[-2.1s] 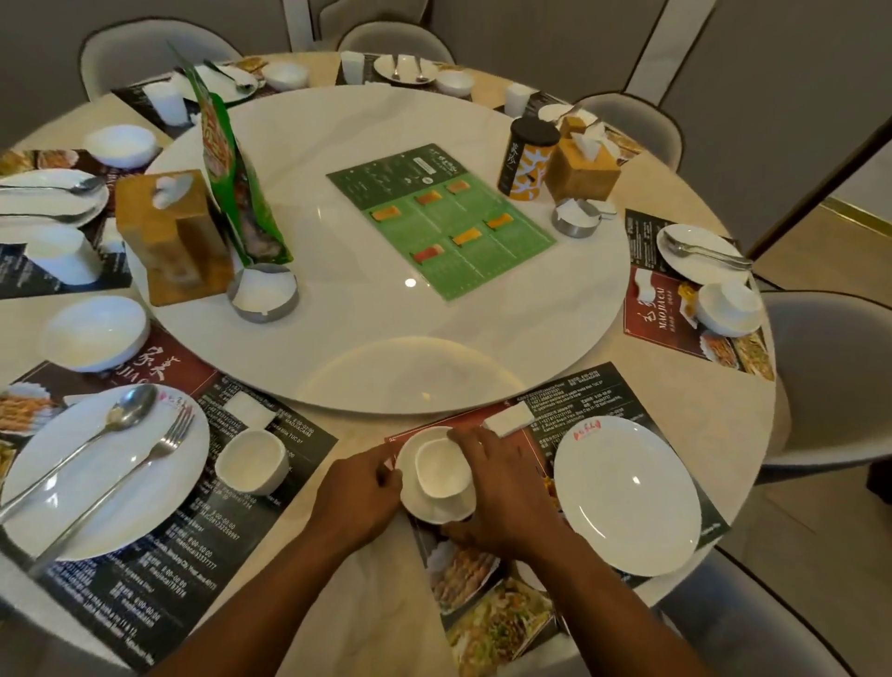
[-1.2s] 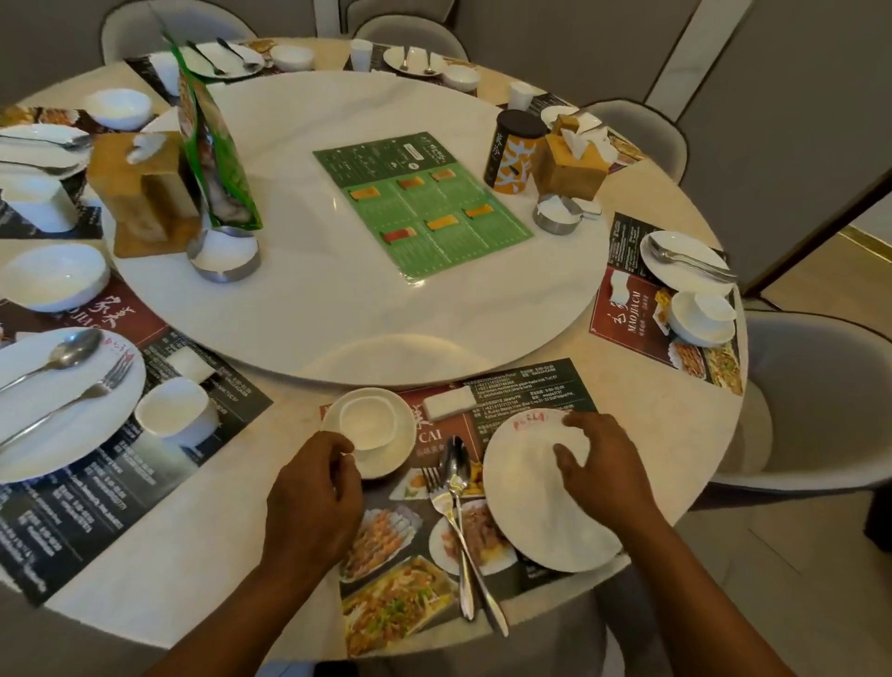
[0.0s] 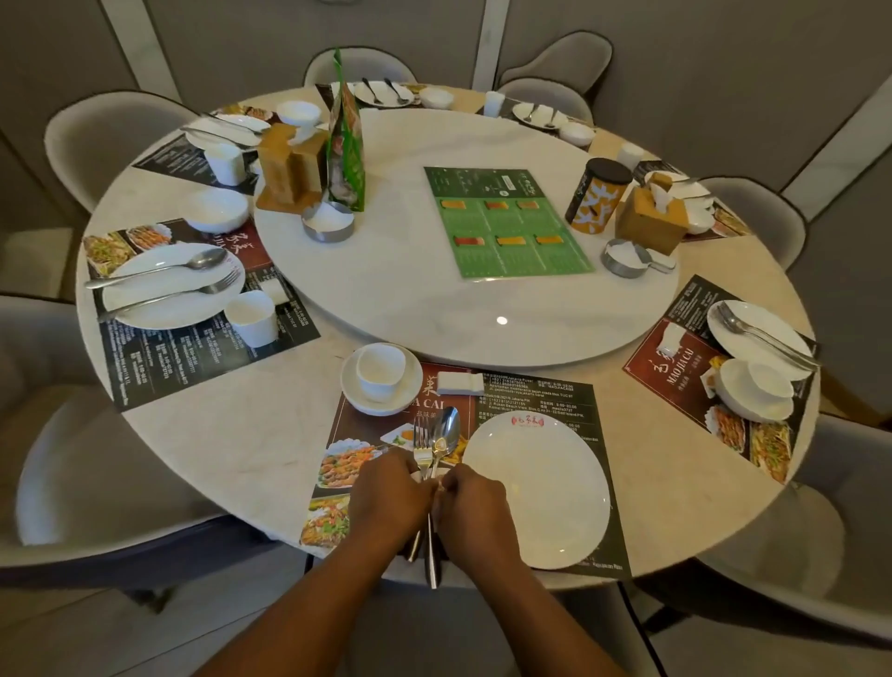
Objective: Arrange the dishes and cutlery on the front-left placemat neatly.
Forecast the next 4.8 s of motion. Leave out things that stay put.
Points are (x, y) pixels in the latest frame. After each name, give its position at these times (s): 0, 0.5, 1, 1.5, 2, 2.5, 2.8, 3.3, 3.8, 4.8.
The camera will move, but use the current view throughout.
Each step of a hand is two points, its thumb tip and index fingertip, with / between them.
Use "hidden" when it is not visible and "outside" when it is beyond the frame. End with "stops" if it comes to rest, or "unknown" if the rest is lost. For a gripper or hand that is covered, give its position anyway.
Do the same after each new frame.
metal spoon: (436, 468) (430, 467) (427, 478) (439, 489) (528, 487) (522, 488) (513, 487) (457, 480) stops
metal fork: (425, 477) (410, 489) (387, 491) (394, 494) (430, 510) (440, 514) (439, 512) (517, 459) (563, 466) (560, 485)
left hand: (434, 469)/(424, 471) (421, 473)/(415, 477) (394, 474)/(382, 468) (401, 473)/(397, 470) (438, 495)/(427, 485) (451, 493)/(434, 481) (448, 493)/(434, 480) (526, 454)/(511, 448) (574, 452)/(552, 432) (476, 470)/(466, 437)
right hand: (441, 487)/(442, 481) (433, 473)/(437, 467) (419, 475)/(441, 447) (421, 484)/(436, 463) (518, 484)/(518, 458) (508, 485)/(510, 468) (501, 482)/(506, 460) (541, 483)/(539, 468) (550, 498)/(560, 467) (545, 509)/(558, 486)

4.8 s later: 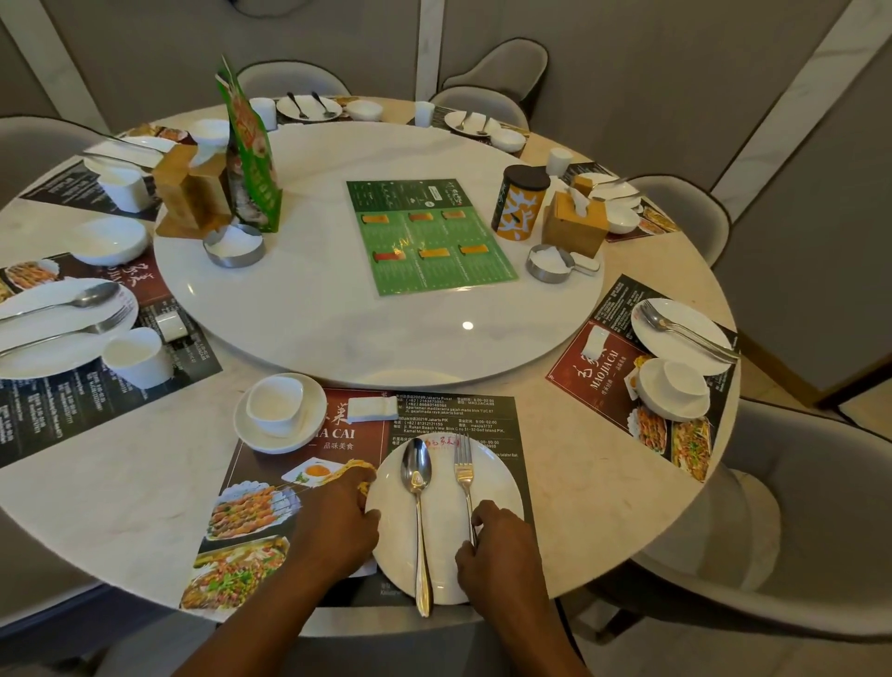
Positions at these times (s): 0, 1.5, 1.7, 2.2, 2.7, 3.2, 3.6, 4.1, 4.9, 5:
small white cup: (275, 403) (275, 403) (275, 403) (275, 403) (275, 403) (275, 403) (275, 403) (275, 403) (280, 388) (312, 370)
white plate with red lettering: (445, 518) (384, 521) stops
metal fork: (470, 510) (411, 514) stops
white chopstick rest: (372, 408) (372, 408) (372, 408) (372, 408) (425, 409) stops
left hand: (380, 503)/(372, 467) (310, 506)/(304, 485) (312, 504)/(308, 483) (309, 482)/(300, 458) (293, 470)/(289, 446) (308, 468)/(299, 442) (283, 465)/(284, 445) (259, 455)/(256, 433) (257, 461)/(248, 423) (266, 458)/(255, 418)
right hand: (455, 537)/(471, 510) (456, 512)/(459, 492) (458, 509)/(460, 488) (393, 408)/(381, 389) (441, 412)/(439, 410) (443, 411)/(442, 394) (448, 418)/(442, 401) (405, 396)/(413, 371) (278, 414)/(289, 353) (306, 397)/(324, 331)

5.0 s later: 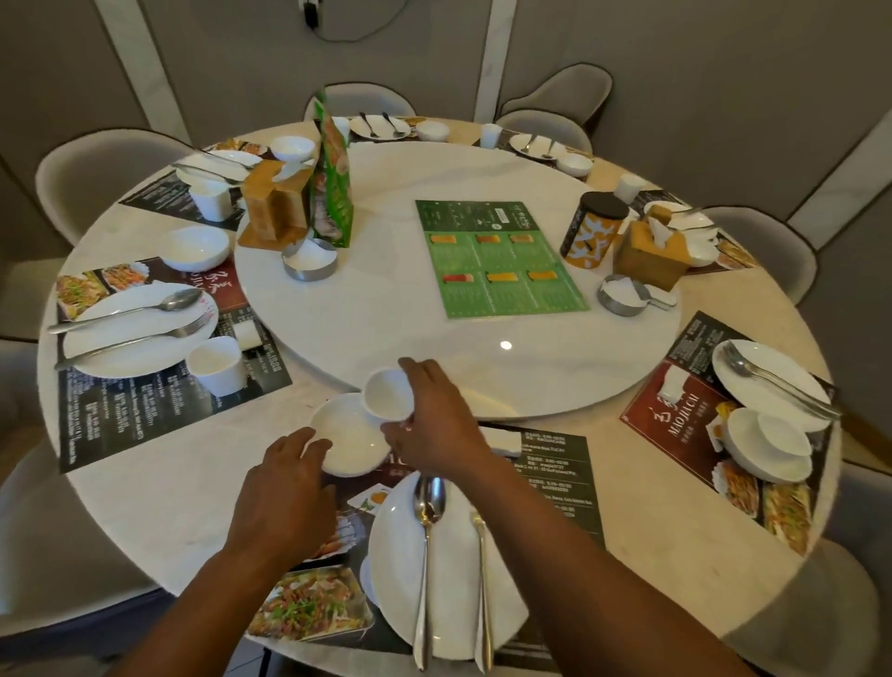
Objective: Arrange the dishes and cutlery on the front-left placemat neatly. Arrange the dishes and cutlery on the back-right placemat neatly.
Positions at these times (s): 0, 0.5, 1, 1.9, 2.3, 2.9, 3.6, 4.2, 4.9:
small white cup: (389, 395) (568, 456) (565, 464) stops
white plate with red lettering: (449, 567) (462, 561) (458, 559) (451, 555) (451, 541) (451, 541) (422, 541) stops
left hand: (336, 482)/(327, 439) (465, 497)/(459, 455) (442, 523)/(428, 472) (394, 546)/(383, 520) (386, 528)/(379, 501) (379, 537)/(374, 505) (562, 514)/(554, 488) (813, 535)/(778, 499) (790, 447)/(758, 425)
right hand: (383, 424)/(403, 356) (565, 485)/(572, 423) (568, 492)/(570, 430) (539, 581)/(545, 551) (527, 563)/(533, 537) (526, 567)/(532, 537) (728, 577)/(720, 556) outside (794, 464)/(764, 404)

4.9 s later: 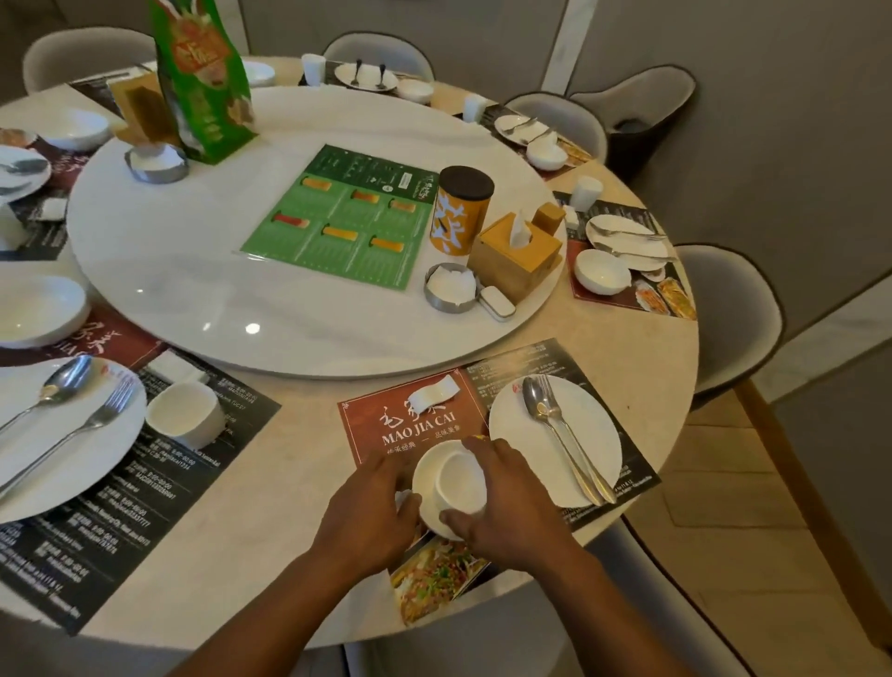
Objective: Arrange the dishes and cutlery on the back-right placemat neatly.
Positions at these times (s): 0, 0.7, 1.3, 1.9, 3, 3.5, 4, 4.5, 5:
small white bowl: (449, 493) (471, 488) (466, 489) (460, 490) (421, 476) (402, 447) (385, 418) stops
small white cup: (463, 480) (579, 341) (565, 350) stops
left hand: (435, 491)/(428, 455) (478, 451)/(444, 412) (461, 466)/(423, 431) (441, 482)/(419, 458) (385, 460)/(368, 438) (367, 435)/(355, 417) (346, 413)/(336, 394) (415, 412)/(401, 395) (504, 456)/(492, 442)
right hand: (438, 515)/(459, 439) (571, 360)/(585, 318) (560, 365)/(572, 324) (478, 522)/(481, 447) (446, 395)/(432, 374) (424, 412)/(420, 402) (412, 384)/(405, 373) (529, 380)/(524, 379) (601, 434)/(596, 411)

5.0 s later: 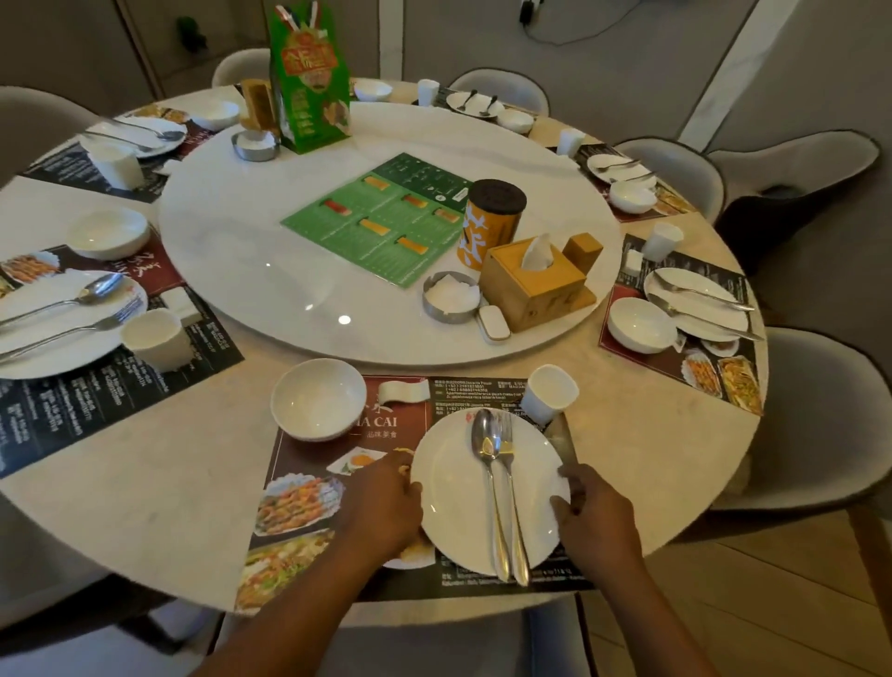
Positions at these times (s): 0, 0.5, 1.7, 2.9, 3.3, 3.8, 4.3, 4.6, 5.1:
white plate with red lettering: (491, 491) (441, 498) stops
metal spoon: (492, 487) (492, 487) (413, 496) (406, 499) (405, 496) stops
metal fork: (511, 489) (511, 489) (461, 488) (462, 489) stops
wavy white chopstick rest: (403, 391) (403, 391) (403, 391) (403, 391) (403, 391) (403, 391) (403, 391) (403, 391) (424, 392)
left hand: (418, 478)/(417, 460) (369, 491)/(359, 468) (426, 486)/(418, 459) (416, 486)/(412, 454) (416, 481)/(409, 451) (367, 484)/(358, 449) (375, 483)/(368, 456) (375, 471)/(369, 444) (365, 455)/(355, 432)
right hand: (553, 499)/(559, 471) (506, 497)/(511, 463) (455, 497)/(453, 475) (455, 501)/(454, 478) (455, 503)/(453, 477) (511, 490)/(509, 465) (513, 486)/(516, 469) (458, 396)/(456, 392) (444, 388)/(454, 373)

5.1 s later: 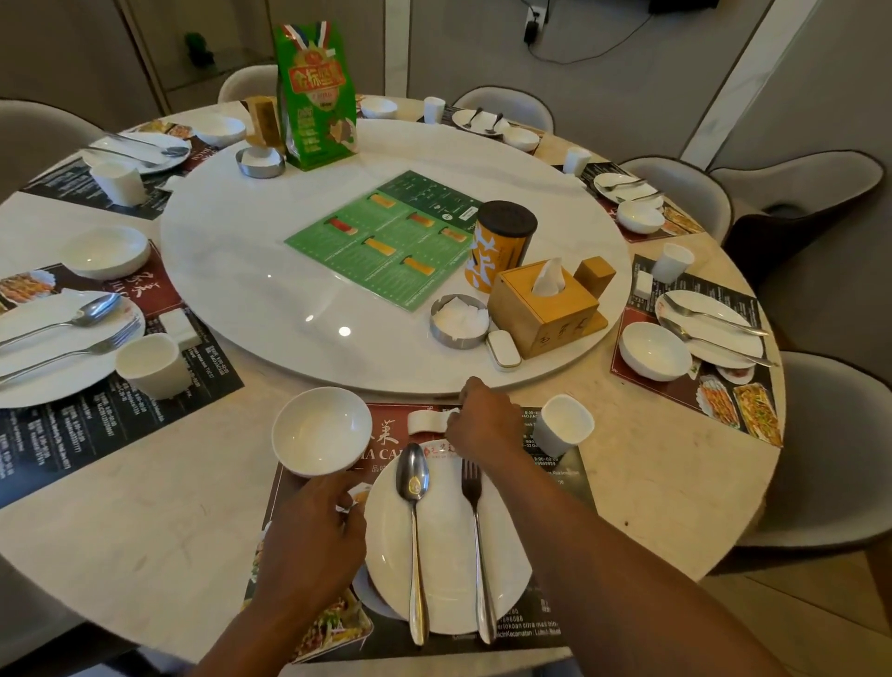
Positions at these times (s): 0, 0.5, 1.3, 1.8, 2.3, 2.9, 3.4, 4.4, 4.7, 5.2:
wavy white chopstick rest: (431, 422) (468, 420) (486, 419) (493, 420) stops
left hand: (370, 495)/(359, 470) (371, 514)/(368, 493) (373, 509)/(366, 484) (372, 512)/(362, 487) (380, 523)/(363, 498) (379, 522)/(363, 496) (375, 517)/(361, 493) (380, 519)/(377, 484) (380, 519)/(377, 485) (375, 522)/(369, 483)
right hand: (452, 419)/(462, 403) (496, 427)/(496, 406) (501, 429)/(497, 410) (546, 459)/(558, 380) (562, 467)/(551, 398) (568, 468)/(549, 399) (583, 462)/(594, 416) (519, 534)/(521, 493) stops

